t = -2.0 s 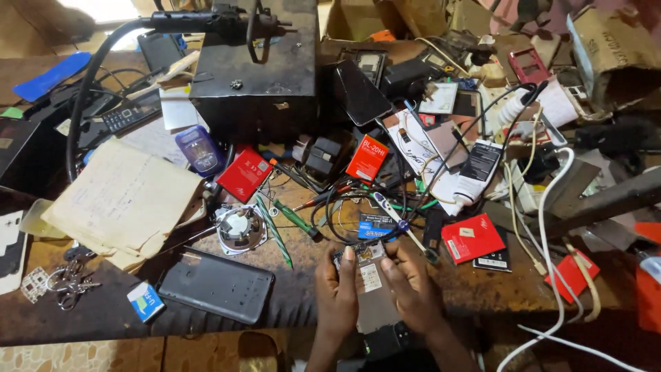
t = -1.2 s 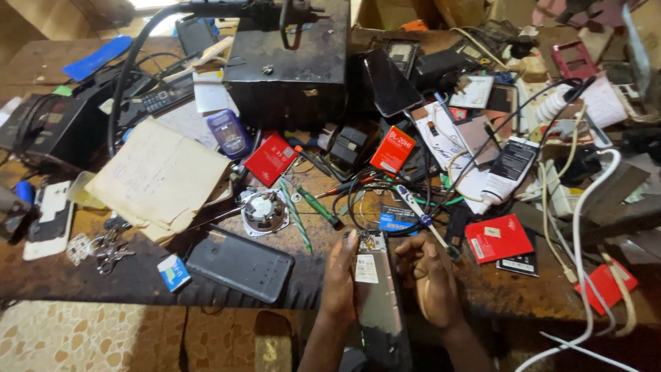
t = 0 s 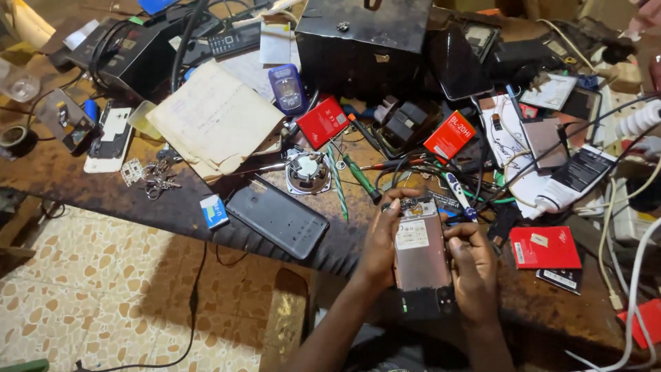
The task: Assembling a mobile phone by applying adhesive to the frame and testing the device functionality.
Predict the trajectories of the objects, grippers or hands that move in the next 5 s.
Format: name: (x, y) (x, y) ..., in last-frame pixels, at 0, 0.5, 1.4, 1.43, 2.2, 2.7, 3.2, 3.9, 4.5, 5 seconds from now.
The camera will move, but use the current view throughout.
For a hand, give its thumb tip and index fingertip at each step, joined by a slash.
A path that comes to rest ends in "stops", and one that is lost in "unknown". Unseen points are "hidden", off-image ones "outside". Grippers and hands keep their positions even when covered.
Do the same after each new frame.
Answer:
smartphone with back cover removed: (422, 257) (406, 266) (405, 271) (405, 271) (409, 278) stops
small black plastic phone speaker cover: (504, 221) (504, 221) (504, 221) (495, 222) (445, 212) (444, 207) (426, 222) (420, 230) stops
left hand: (399, 201)/(417, 198) (382, 213)/(397, 215) (388, 208)/(410, 214) (387, 208)/(410, 215) (397, 210)/(428, 213) (404, 212)/(426, 222) (399, 211)/(430, 214) (391, 209)/(431, 223) stops
right hand: (456, 240)/(449, 237) (525, 236)/(527, 228) (515, 235)/(523, 223) (507, 237)/(510, 224) (447, 225)/(445, 181) (452, 221)/(468, 212) (441, 229)/(453, 225) (436, 231)/(444, 227) (444, 231)/(444, 229) (440, 226)/(440, 229)

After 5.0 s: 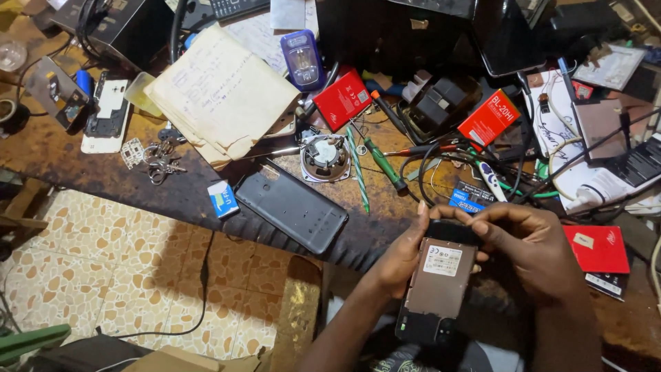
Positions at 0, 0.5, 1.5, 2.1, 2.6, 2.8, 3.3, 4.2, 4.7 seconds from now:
right hand: (475, 225)/(473, 227) (471, 229)/(475, 223) (484, 234)/(473, 231) (466, 250)/(462, 246) (462, 254)/(459, 250) (461, 254)/(457, 248) (470, 240)/(466, 219) (466, 241)/(468, 229) (486, 255)/(485, 243)

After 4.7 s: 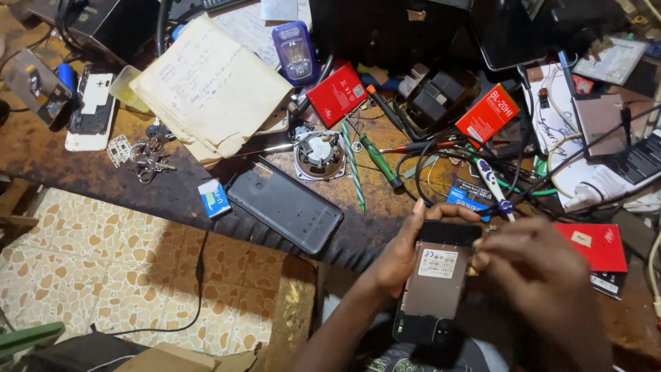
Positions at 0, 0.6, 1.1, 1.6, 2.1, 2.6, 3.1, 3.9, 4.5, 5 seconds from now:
small black plastic phone speaker cover: (449, 234) (443, 231) (438, 223) (438, 226) (437, 223) (438, 225) (439, 226) (441, 231) (443, 232) (448, 232)
left hand: (419, 201)/(470, 219) (420, 202)/(473, 224) (403, 198)/(459, 212) (407, 202)/(458, 209) (405, 203)/(452, 210) (405, 204)/(453, 213) (419, 210)/(463, 213) (418, 209)/(462, 223) (427, 210)/(470, 222) (434, 208)/(465, 221)
right hand: (480, 258)/(480, 246) (472, 251)/(473, 249) (467, 246)/(464, 233) (466, 246)/(462, 237) (465, 246)/(462, 229) (470, 232)/(462, 204) (463, 231)/(464, 214) (470, 243)/(469, 243) (473, 247)/(471, 244) (475, 245)/(476, 226)

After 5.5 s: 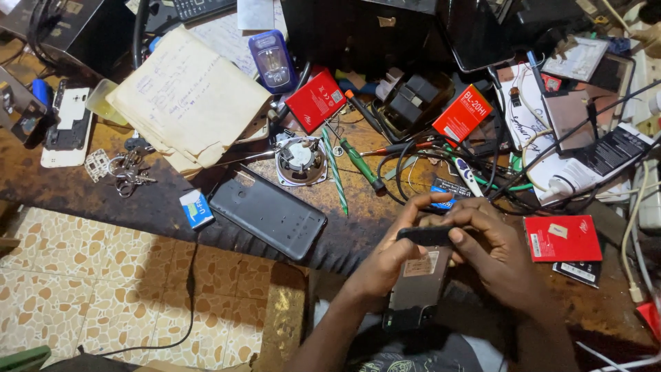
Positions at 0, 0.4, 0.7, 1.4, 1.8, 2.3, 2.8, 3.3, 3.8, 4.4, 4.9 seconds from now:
smartphone with back cover removed: (417, 277) (421, 276) (420, 281) (420, 286) (420, 283) (418, 284) (419, 287) (424, 288) (432, 288) (475, 222) (474, 239)
left hand: (422, 250)/(447, 198) (434, 250)/(451, 200) (436, 246)/(454, 205) (424, 240)/(434, 212) (428, 240)/(443, 213) (426, 238)/(444, 213) (423, 239)/(434, 211) (426, 231)/(438, 212) (415, 219)/(430, 217) (479, 258)/(458, 212) (489, 268)/(480, 207)
right hand: (456, 232)/(443, 227) (454, 230)/(442, 227) (445, 231)/(441, 234) (457, 39)/(497, 7) (455, 39)/(497, 13) (456, 35)/(509, 2) (504, 127)/(502, 105) (445, 241)/(439, 228) (467, 265)/(464, 242) (489, 228)/(492, 240) (502, 240)/(495, 159)

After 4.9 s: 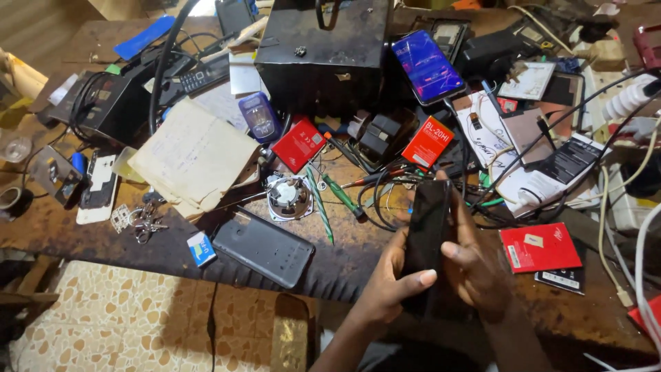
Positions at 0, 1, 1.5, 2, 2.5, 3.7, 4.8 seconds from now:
smartphone with back cover removed: (427, 248) (430, 246) (432, 247) (418, 234) (422, 234) (413, 225) (414, 224)
left hand: (433, 271)/(435, 219) (436, 273)/(437, 222) (428, 257)/(427, 226) (395, 247)/(396, 208) (372, 262)/(397, 207) (354, 273)/(376, 198) (361, 272)/(378, 197)
right hand: (444, 246)/(441, 176) (450, 251)/(442, 179) (454, 248)/(442, 179) (431, 256)/(426, 206) (424, 271)/(426, 214) (426, 249)/(429, 209) (425, 244)/(428, 208)

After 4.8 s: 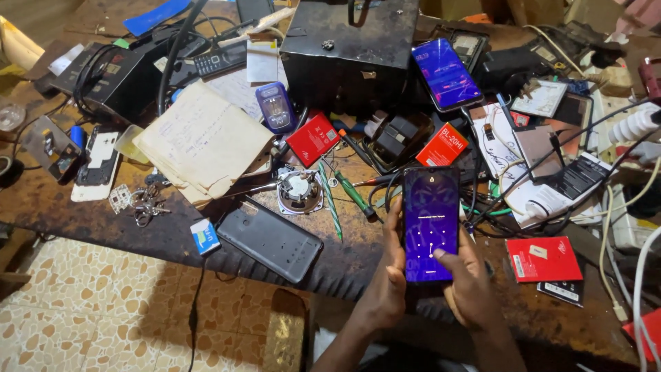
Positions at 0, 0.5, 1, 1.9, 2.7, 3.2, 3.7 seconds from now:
smartphone with back cover removed: (431, 229) (431, 230) (431, 231) (432, 231) (442, 222) stops
right hand: (435, 250)/(438, 215) (435, 251)/(434, 217) (421, 255)/(426, 222) (437, 249)/(436, 216) (472, 230)/(452, 213) (472, 238)/(446, 218) (455, 245)/(444, 208)

